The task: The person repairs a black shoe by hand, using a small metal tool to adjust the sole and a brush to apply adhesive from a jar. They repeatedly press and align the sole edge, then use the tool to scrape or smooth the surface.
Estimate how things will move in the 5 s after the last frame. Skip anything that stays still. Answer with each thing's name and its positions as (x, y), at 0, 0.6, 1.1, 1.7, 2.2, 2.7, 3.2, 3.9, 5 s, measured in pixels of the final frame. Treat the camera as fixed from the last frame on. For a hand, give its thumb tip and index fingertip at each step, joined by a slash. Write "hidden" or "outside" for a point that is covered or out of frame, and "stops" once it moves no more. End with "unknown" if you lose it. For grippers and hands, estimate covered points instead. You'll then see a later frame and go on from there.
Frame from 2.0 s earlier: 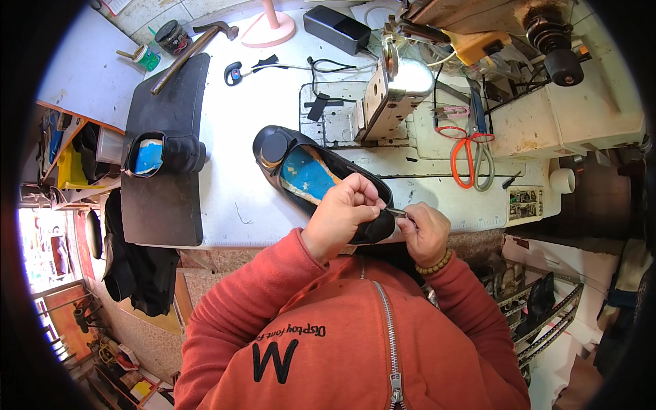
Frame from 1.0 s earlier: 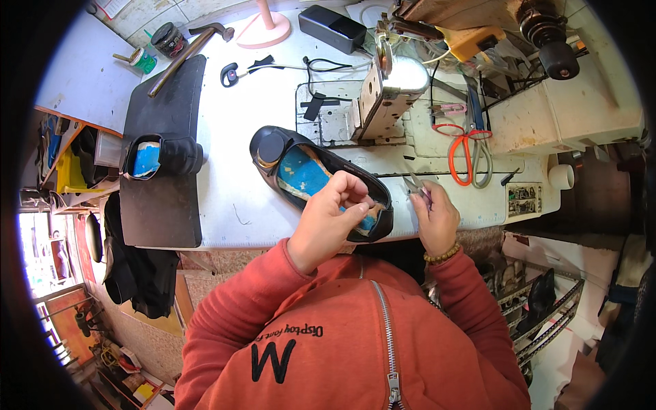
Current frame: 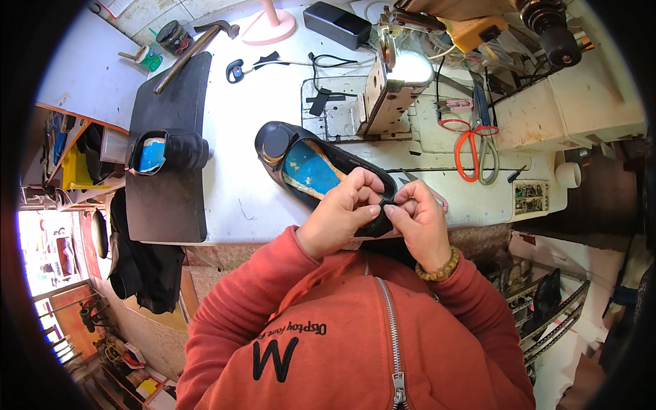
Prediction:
black flat shoe with blue insole: (321, 175) (320, 174) (320, 174) (320, 173) (321, 173) (320, 173) (316, 174) (236, 170) (224, 176)
left hand: (380, 210)/(381, 190) (379, 206)/(374, 183) (384, 215)/(383, 193) (385, 212)/(373, 194) (383, 209)/(374, 194) (384, 210)/(376, 194) (377, 216)/(370, 201) (244, 214)/(220, 175) (226, 219)/(215, 202)
right hand: (388, 208)/(397, 201) (397, 211)/(401, 206) (400, 217)/(402, 215) (397, 216)/(399, 214) (378, 254)/(379, 252) (397, 217)/(398, 217) (395, 223)/(391, 197) (271, 200)/(273, 196) (250, 196)/(248, 205)

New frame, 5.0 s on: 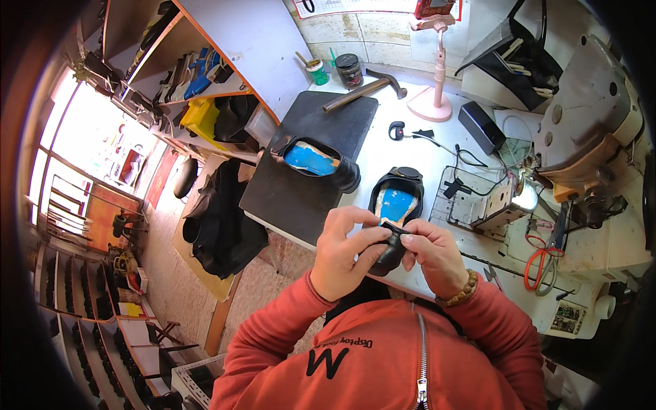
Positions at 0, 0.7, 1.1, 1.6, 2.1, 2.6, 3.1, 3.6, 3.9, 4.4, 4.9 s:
black flat shoe with blue insole: (393, 215) (388, 219) (388, 222) (379, 221) (380, 219) (382, 219) (380, 219) (378, 219) (379, 219) (378, 220) (384, 221)
left hand: (377, 243)/(383, 229) (376, 246)/(379, 241) (377, 253)/(378, 247) (369, 265)/(364, 269) (364, 265)/(365, 265) (370, 267)/(367, 268) (357, 268)/(354, 266) (356, 260)/(356, 259) (357, 260)/(358, 260) (354, 263)/(353, 263) (357, 257)/(354, 258)
right hand: (404, 236)/(397, 241) (396, 241)/(387, 247) (393, 247)/(384, 255) (384, 255)/(376, 259) (376, 262)/(371, 261) (377, 268)/(374, 263) (378, 263)/(373, 254) (369, 259)/(366, 255) (373, 259)/(369, 254) (375, 253)/(369, 249) (421, 263)/(418, 251)

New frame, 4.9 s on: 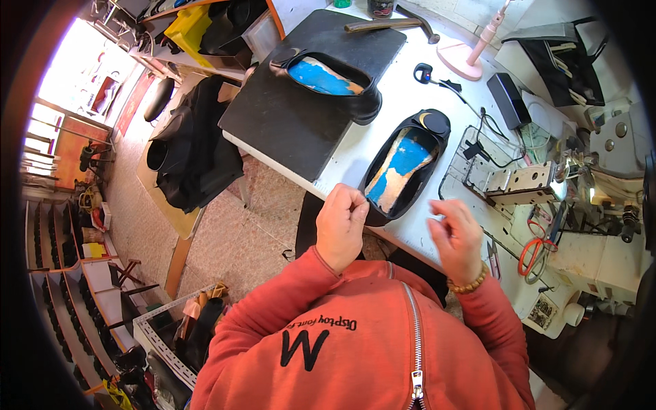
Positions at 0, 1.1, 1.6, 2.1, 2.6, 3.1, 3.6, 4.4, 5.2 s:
black flat shoe with blue insole: (404, 167) (415, 169) stops
small pink-handled thread snips: (493, 259) (431, 245) (415, 223) (415, 219) (409, 234) (416, 218) (410, 243) (473, 221) (478, 224)
left hand: (363, 204)/(361, 204) (409, 206)/(406, 200) (407, 206)/(410, 200) (408, 204)/(410, 198) (409, 203)/(410, 198) (407, 205)/(410, 198) (406, 205)/(408, 199) (399, 203)/(398, 195) (392, 208)/(397, 201)
right hand: (436, 224)/(437, 209) (430, 255)/(441, 239) (419, 234)/(428, 226) (420, 228)/(429, 225) (414, 244)/(422, 235) (420, 229)/(429, 227) (414, 250)/(423, 243) (470, 227)/(477, 217) (413, 226)/(417, 218)

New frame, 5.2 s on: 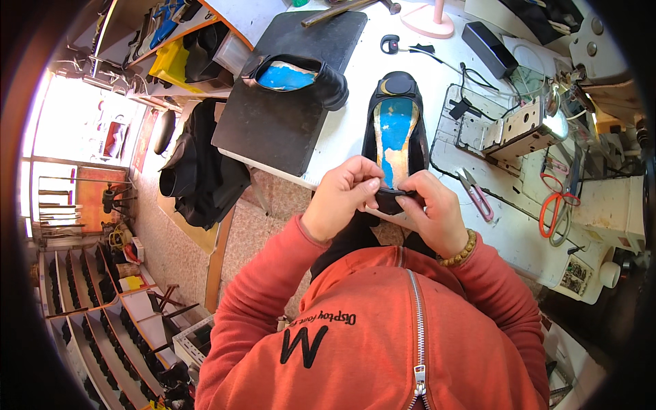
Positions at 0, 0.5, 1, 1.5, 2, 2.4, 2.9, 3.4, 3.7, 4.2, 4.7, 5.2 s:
left hand: (376, 185)/(380, 178) (367, 207)/(369, 203) (365, 210)/(370, 209) (358, 201)/(359, 204) (340, 192)/(334, 190) (342, 200)/(341, 188) (340, 194)/(347, 175) (361, 202)/(360, 192) (361, 205)/(360, 193) (358, 201)/(367, 189) (345, 162)/(349, 125) (328, 99)/(311, 86)
right hand: (403, 200)/(404, 191) (399, 218)/(396, 216) (401, 218)/(396, 214) (377, 215)/(370, 208) (355, 188)/(355, 182) (358, 184)/(361, 183) (359, 187)/(360, 186) (368, 207)/(374, 195) (375, 206)/(377, 193) (379, 207)/(385, 201) (375, 197)/(381, 190) (350, 206)/(352, 200)

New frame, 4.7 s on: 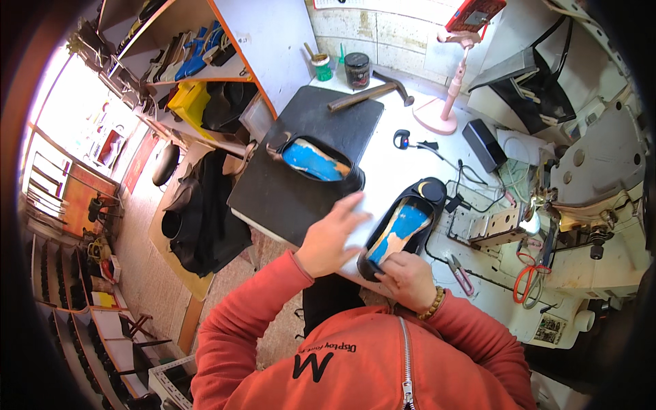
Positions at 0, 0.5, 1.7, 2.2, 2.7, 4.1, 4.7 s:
black flat shoe with blue insole: (402, 228) (391, 231) (376, 224) stops
black flat shoe with blue insole: (317, 163) (315, 159) (317, 127) stops
glass jar of adhesive: (358, 71) (358, 71) (360, 76) (361, 76) (346, 71) (287, 191) (303, 188)
round black jar lid: (357, 59) (357, 59) (355, 57) (344, 51) (330, 44) (384, 173) (384, 173)
left hand: (358, 248)/(367, 220) (346, 188)/(333, 174) (313, 215)/(301, 199) (315, 211)/(301, 199) (319, 211)/(298, 194) (294, 200)/(265, 177) (302, 198)/(278, 169)
right hand: (379, 277)/(385, 272) (358, 283)/(361, 279) (361, 78)/(364, 74) (347, 74)/(355, 58) (320, 62)/(325, 37) (383, 144)/(389, 135) (308, 51)/(307, 43)

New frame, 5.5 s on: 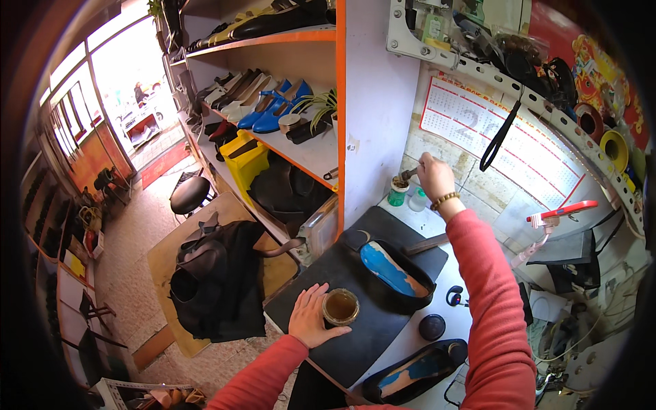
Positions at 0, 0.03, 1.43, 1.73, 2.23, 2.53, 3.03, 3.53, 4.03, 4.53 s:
glass jar of adhesive: (340, 307) (340, 307) (319, 282) (310, 262) (311, 279) (330, 292) (340, 305) (355, 340) stops
wooden-handled glue brush: (409, 174) (411, 174) (416, 335) hidden hidden hidden (434, 396) (390, 377) (393, 376) (397, 355)
left hand: (349, 329)/(330, 293) (349, 329)/(330, 293) (327, 310)/(317, 275) (317, 286)/(306, 257) (317, 310)/(300, 283) (335, 323)/(305, 291) (353, 321)/(329, 292) (366, 353)/(343, 323) (367, 358)/(344, 331) (369, 358)/(346, 329)
right hand: (421, 165)/(422, 165) (423, 168)/(426, 168) (429, 375)/(421, 367) unknown

